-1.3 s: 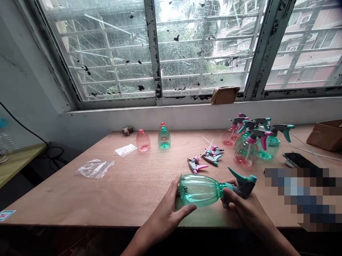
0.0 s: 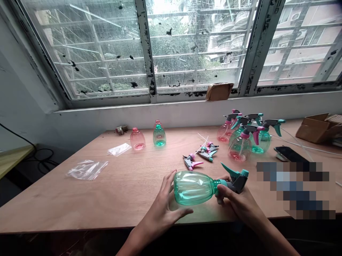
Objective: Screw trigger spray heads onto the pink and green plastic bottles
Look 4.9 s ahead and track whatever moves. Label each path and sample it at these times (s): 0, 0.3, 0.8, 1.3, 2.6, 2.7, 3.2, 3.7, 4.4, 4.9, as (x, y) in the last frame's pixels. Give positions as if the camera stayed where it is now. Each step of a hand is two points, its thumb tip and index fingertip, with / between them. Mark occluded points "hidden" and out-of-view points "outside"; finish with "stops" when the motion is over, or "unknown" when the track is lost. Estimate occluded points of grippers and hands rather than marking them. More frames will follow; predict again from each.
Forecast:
left hand: (190, 208)/(180, 172) (189, 203)/(178, 172) (187, 202)/(177, 170) (187, 203)/(177, 171) (189, 205)/(175, 169) (189, 205)/(173, 169) (187, 201)/(172, 170) (187, 199)/(175, 169) (183, 192)/(179, 171) (183, 194)/(178, 171)

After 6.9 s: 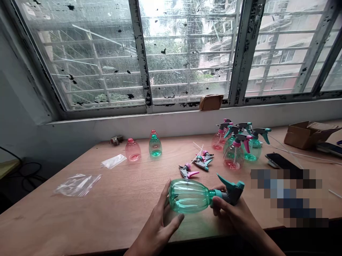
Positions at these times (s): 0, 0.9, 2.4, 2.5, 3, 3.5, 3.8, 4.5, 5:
left hand: (182, 213)/(171, 180) (178, 209)/(168, 182) (179, 212)/(170, 183) (179, 212)/(170, 183) (180, 212)/(172, 184) (179, 211)/(169, 183) (177, 205)/(174, 183) (184, 216)/(172, 183) (180, 211)/(172, 184)

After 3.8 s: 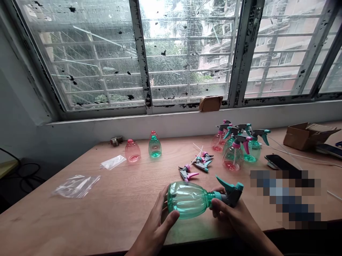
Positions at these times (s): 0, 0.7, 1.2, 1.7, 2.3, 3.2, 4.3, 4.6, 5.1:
left hand: (176, 207)/(174, 184) (183, 217)/(172, 185) (180, 212)/(172, 185) (180, 214)/(170, 183) (180, 214)/(168, 183) (180, 218)/(170, 183) (178, 212)/(174, 184) (181, 218)/(169, 182) (181, 218)/(171, 183)

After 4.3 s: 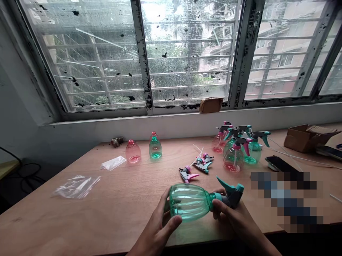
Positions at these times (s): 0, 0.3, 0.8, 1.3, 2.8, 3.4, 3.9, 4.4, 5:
left hand: (179, 213)/(175, 186) (182, 219)/(170, 183) (182, 219)/(171, 184) (181, 216)/(172, 184) (182, 217)/(173, 185) (181, 218)/(171, 187) (189, 227)/(174, 183) (187, 231)/(173, 186) (188, 233)/(174, 186)
right hand: (213, 198)/(213, 196) (213, 197)/(213, 196) (213, 198)/(213, 199) (213, 199)/(212, 197) (214, 198)/(214, 198) (212, 199)/(213, 199) (212, 199)/(215, 201) (213, 198)/(214, 199) (219, 193)/(218, 202)

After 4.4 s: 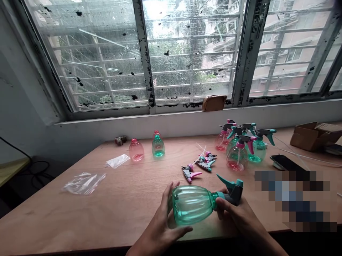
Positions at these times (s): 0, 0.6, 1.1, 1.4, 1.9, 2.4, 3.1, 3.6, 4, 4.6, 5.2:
green plastic bottle: (193, 205) (194, 205) (190, 201) (192, 200) (193, 205) (192, 204) (193, 198) (194, 200) (194, 198) (194, 206) (194, 201)
teal and grey trigger spray head: (232, 192) (234, 188) (233, 196) (231, 194) (231, 193) (231, 193) (235, 195) (236, 193) (236, 193) (233, 191) (238, 198)
left hand: (189, 228)/(175, 183) (191, 229)/(177, 184) (185, 215)/(174, 181) (188, 220)/(175, 183) (190, 230)/(175, 183) (189, 229)/(175, 183) (182, 211)/(173, 181) (183, 216)/(175, 182) (187, 218)/(174, 180) (190, 230)/(178, 184) (185, 214)/(180, 184)
right hand: (215, 196)/(216, 197) (222, 191)/(220, 200) (215, 198)/(214, 199) (215, 195)/(216, 200) (215, 195)/(217, 202) (215, 194)/(214, 195) (216, 195)/(213, 195) (218, 192)/(215, 194) (218, 191)/(215, 193) (216, 192)/(217, 200) (218, 197)/(215, 196)

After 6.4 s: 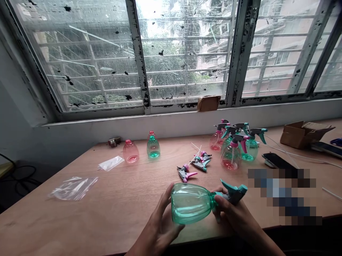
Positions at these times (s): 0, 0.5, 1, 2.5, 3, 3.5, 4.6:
left hand: (182, 222)/(172, 185) (183, 225)/(171, 185) (180, 225)/(172, 188) (181, 223)/(172, 186) (181, 225)/(169, 186) (174, 215)/(169, 185) (178, 217)/(167, 186)
right hand: (215, 195)/(212, 198) (215, 194)/(213, 199) (213, 194)/(213, 201) (213, 193)/(213, 198) (213, 193)/(211, 196) (212, 196)/(209, 198) (209, 203)/(212, 204)

